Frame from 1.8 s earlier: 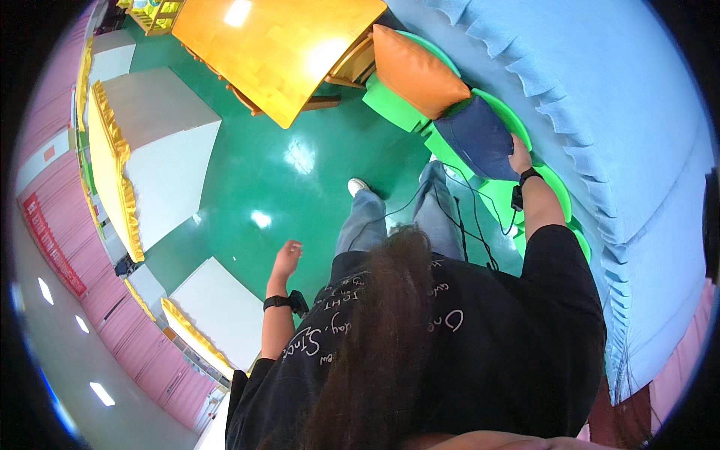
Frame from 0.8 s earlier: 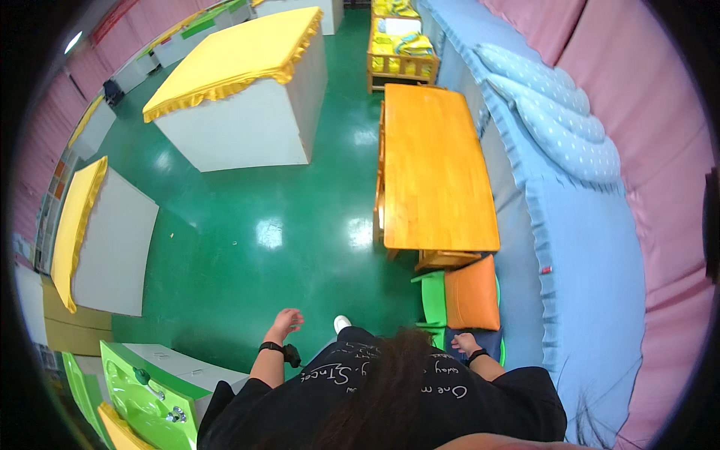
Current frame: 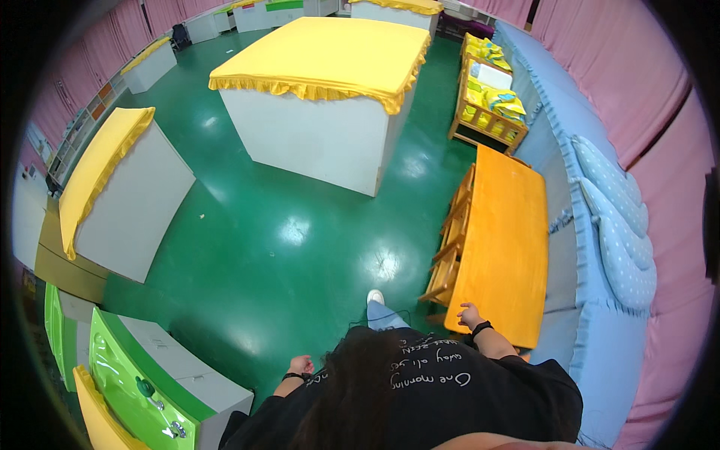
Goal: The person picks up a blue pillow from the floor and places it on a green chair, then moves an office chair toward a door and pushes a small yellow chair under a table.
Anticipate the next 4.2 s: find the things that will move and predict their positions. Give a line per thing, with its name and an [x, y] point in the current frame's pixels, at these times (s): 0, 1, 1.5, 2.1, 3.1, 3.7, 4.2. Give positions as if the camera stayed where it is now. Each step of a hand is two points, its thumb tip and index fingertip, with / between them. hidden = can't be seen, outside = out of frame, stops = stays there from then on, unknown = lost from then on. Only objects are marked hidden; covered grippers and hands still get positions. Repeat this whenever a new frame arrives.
left hand: [306, 357]/[309, 356] [239, 278]/[243, 279] [216, 227]/[219, 229] [185, 175]/[187, 176] [172, 117]/[173, 118] [156, 130]/[157, 129] [151, 117]/[150, 119]
right hand: [461, 313]/[458, 305] [344, 185]/[344, 182] [288, 139]/[288, 137] [221, 119]/[221, 121] [215, 83]/[216, 84] [192, 81]/[193, 83] [177, 83]/[178, 84]

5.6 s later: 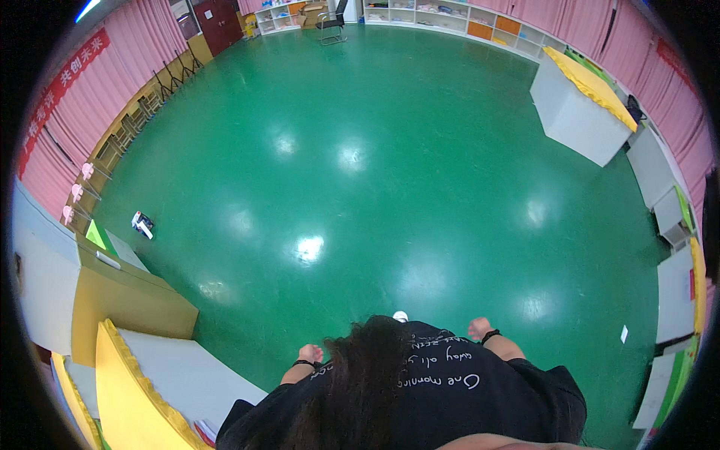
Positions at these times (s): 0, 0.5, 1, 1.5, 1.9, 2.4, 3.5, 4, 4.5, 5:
left hand: [314, 344]/[317, 345] [334, 275]/[334, 277] [321, 171]/[323, 173] [318, 136]/[320, 137] [314, 118]/[316, 121] [318, 84]/[318, 87] [320, 45]/[320, 47] [328, 33]/[329, 35] [333, 32]/[333, 33] [345, 18]/[345, 20]
right hand: [471, 323]/[469, 324] [430, 238]/[430, 241] [421, 162]/[421, 166] [412, 106]/[413, 109] [386, 89]/[387, 91] [378, 71]/[379, 73] [368, 38]/[368, 40] [371, 25]/[372, 26] [374, 21]/[374, 22] [381, 17]/[381, 17]

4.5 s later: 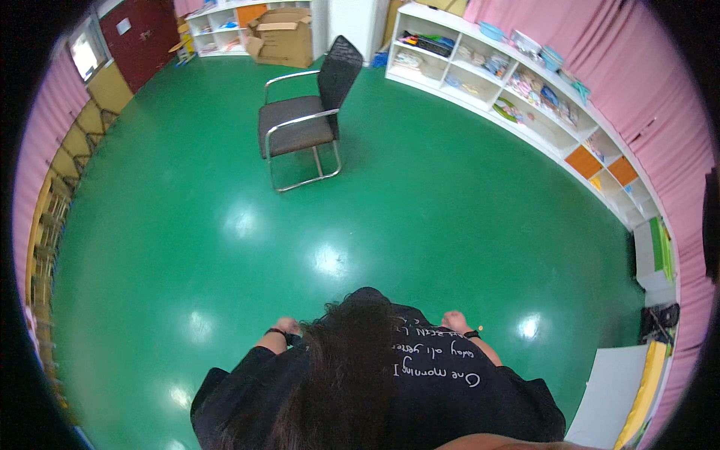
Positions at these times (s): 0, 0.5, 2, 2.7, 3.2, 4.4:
black office chair with chrome arms: [306, 118] [306, 118] [303, 115] [285, 117] [263, 114] [211, 105]
left hand: [297, 328]/[296, 329] [337, 200]/[337, 204] [342, 83]/[346, 83] [316, 92]/[319, 94] [280, 95]/[282, 97] [206, 92]/[207, 95]
right hand: [445, 313]/[443, 315] [461, 222]/[460, 223] [324, 50]/[325, 52] [310, 51]/[306, 55] [292, 51]/[289, 54] [233, 52]/[232, 55]

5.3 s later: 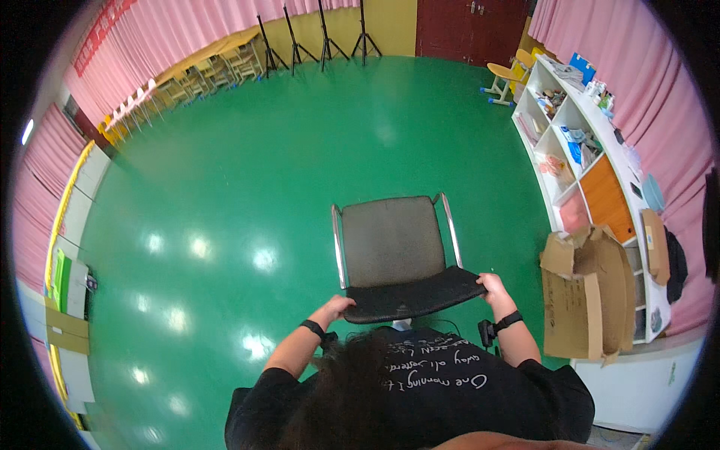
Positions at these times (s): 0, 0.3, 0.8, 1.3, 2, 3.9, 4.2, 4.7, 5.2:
black office chair with chrome arms: [397, 256] [398, 210] [396, 153] [401, 115] [409, 77] [419, 36] [419, 32] [422, 29] [417, 27]
left hand: [355, 301]/[354, 305] [355, 253]/[355, 257] [355, 185]/[354, 188] [366, 138]/[365, 141] [379, 92]/[378, 95] [411, 47]/[410, 47] [416, 42]/[415, 41] [422, 39]/[423, 39] [423, 41]/[424, 41]
right hand: [476, 277]/[476, 274] [470, 230]/[469, 225] [456, 173]/[456, 171] [454, 130]/[454, 129] [448, 86]/[448, 86] [447, 34]/[446, 34] [445, 30]/[444, 30] [439, 26]/[437, 25] [430, 21]/[428, 20]

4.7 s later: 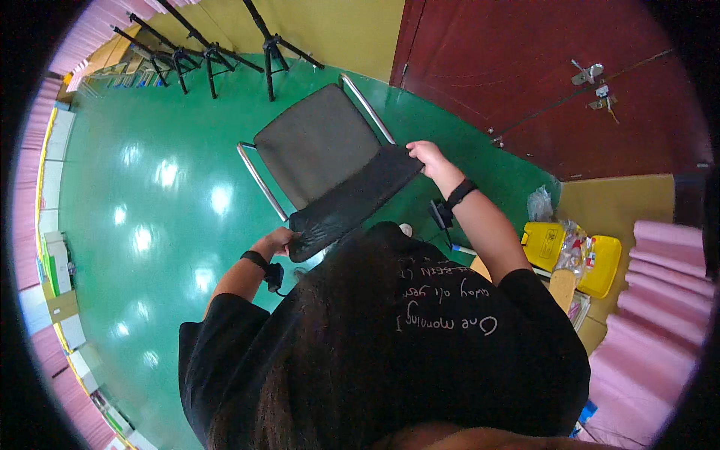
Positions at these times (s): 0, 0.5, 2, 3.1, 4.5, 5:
black office chair with chrome arms: [331, 168] [333, 138] [343, 78] [347, 54] [333, 47] [333, 47]
left hand: [300, 232]/[300, 237] [323, 205]/[321, 212] [385, 101]/[389, 101] [332, 113]/[333, 113] [356, 129]/[350, 132] [430, 241]/[431, 238]
right hand: [410, 153]/[407, 145] [410, 95]/[405, 90] [403, 31]/[399, 28] [428, 20]/[431, 24] outside [358, 46]/[359, 50]

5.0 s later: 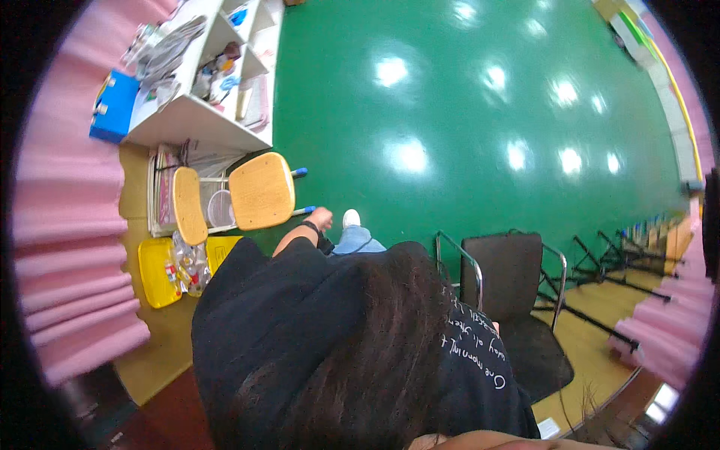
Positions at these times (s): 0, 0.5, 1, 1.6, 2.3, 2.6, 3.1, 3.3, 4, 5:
small yellow wooden chair: [245, 195] [245, 195] [245, 195] [245, 195] [242, 198] [243, 196] [256, 199] [258, 200] [278, 198] [296, 157]
left hand: [332, 215]/[332, 218] [275, 207]/[277, 208] [250, 264]/[253, 262] [206, 259]/[209, 259] [198, 198]/[201, 200] [201, 200]/[202, 201] [207, 210]/[213, 213] [210, 214]/[217, 219] [217, 218]/[226, 228] [245, 159]/[253, 167]
right hand: [493, 322]/[490, 320] [456, 178]/[454, 180] [373, 150]/[375, 151] [281, 203]/[285, 203] [209, 239]/[215, 241] [201, 234]/[210, 243] [228, 242]/[232, 245] [237, 246]/[237, 249] [278, 239]/[278, 243] [320, 171]/[321, 172]

